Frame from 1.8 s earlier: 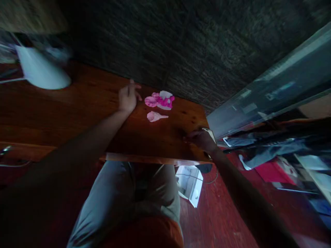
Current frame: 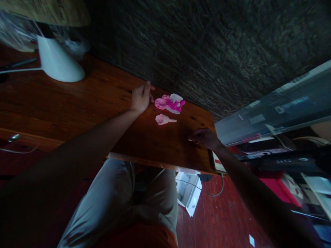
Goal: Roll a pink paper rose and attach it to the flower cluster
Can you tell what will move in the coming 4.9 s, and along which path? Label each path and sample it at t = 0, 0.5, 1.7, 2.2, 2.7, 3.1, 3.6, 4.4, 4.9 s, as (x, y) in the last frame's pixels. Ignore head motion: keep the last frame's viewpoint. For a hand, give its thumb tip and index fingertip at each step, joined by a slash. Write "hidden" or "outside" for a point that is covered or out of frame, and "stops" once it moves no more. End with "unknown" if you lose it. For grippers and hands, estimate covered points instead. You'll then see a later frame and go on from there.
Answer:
light pink paper petal: (190, 140) hidden hidden hidden hidden (183, 144) (188, 142) hidden hidden
right hand: (186, 137)/(191, 141) (188, 148)/(185, 150) (170, 138)/(171, 139) unknown

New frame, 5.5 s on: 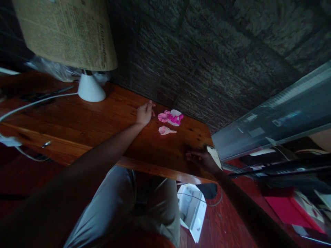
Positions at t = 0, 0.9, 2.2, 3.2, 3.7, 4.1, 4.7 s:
light pink paper petal: hidden hidden hidden (186, 117) (184, 120) (180, 119) (174, 117)
left hand: (151, 101)/(155, 108) (151, 101)/(156, 107) (165, 109)/(163, 114) (163, 107)/(162, 112) (162, 106)/(162, 112) (173, 117)/(172, 117) (174, 120)/(175, 118)
right hand: (187, 156)/(185, 154) (190, 148)/(187, 148) (192, 113)/(188, 114) (188, 114)/(184, 117) (185, 116)/(184, 119) (179, 117)/(179, 118) (177, 117)/(175, 117)

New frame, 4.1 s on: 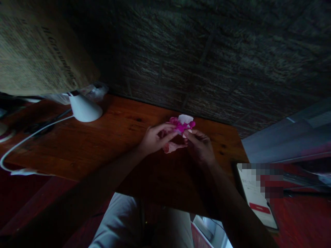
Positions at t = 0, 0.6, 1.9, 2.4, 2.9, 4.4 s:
light pink paper petal: (187, 134) (178, 132) (177, 130) (178, 132) (177, 136) (176, 129)
left hand: (176, 132)/(176, 130) (178, 136)/(180, 132) (179, 135)/(177, 137) (180, 136)/(174, 143) (178, 134)/(173, 141) (180, 135)/(179, 138)
right hand: (184, 132)/(186, 132) (181, 133)/(180, 131) (181, 133)/(179, 132) stops

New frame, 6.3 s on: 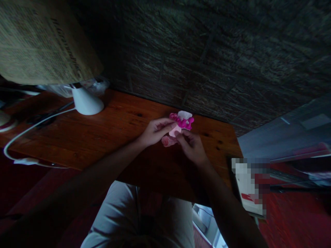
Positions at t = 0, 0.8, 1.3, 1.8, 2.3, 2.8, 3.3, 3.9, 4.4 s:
left hand: (177, 126)/(176, 127) (177, 128)/(176, 127) (176, 130)/(175, 129) (176, 133)/(175, 129) (176, 133)/(176, 131) (176, 129)/(175, 132) (176, 128)/(173, 133) (177, 129)/(174, 132) (178, 129)/(174, 135)
right hand: (174, 132)/(175, 142) (181, 127)/(179, 128) (178, 130)/(176, 128) (178, 131)/(179, 128) (179, 132)/(183, 127) (177, 132)/(180, 127) (175, 132)/(174, 133) (175, 132)/(174, 134) (180, 128)/(178, 128)

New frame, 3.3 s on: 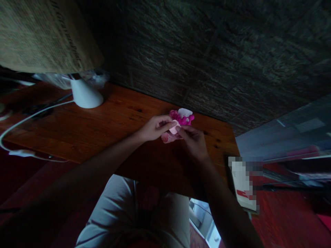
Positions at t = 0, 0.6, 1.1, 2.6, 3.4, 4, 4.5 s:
light pink paper petal: (175, 127) (174, 130) (177, 126) (180, 128) (179, 129) (181, 124) (180, 125)
left hand: (177, 124)/(174, 130) (178, 125)/(174, 128) (179, 126)/(174, 131) (180, 128)/(172, 134) (179, 133)/(172, 136) (178, 125)/(176, 129) (179, 128)/(178, 128)

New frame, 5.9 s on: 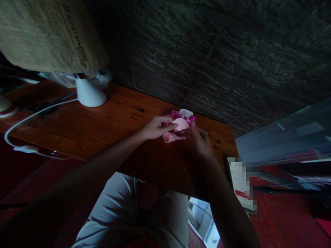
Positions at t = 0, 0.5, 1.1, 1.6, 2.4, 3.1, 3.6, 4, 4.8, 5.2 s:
light pink paper rose with stem: (170, 137) (170, 137) (170, 137) (170, 137) (181, 131) (181, 122) (182, 122) (181, 125) (176, 122) (177, 123)
light pink paper petal: (180, 125) (179, 125) (181, 125) (186, 124) (188, 123) (193, 122) (192, 123) (192, 123) (191, 123) (186, 126)
left hand: (179, 127)/(175, 131) (179, 125)/(175, 130) (179, 128)/(173, 132) (176, 134)/(177, 127) (174, 134)/(179, 121) (178, 132)/(176, 121) (179, 131)/(173, 124) (178, 134)/(179, 121) (177, 133)/(171, 120) (178, 133)/(178, 119)
right hand: (189, 123)/(181, 132) (181, 127)/(178, 130) (178, 129)/(175, 128) (185, 125)/(183, 125) (185, 126)/(184, 124) (190, 122)/(189, 123) (187, 124)/(187, 123) (188, 123)/(188, 123) (187, 124)/(188, 125) (182, 127)/(181, 127)

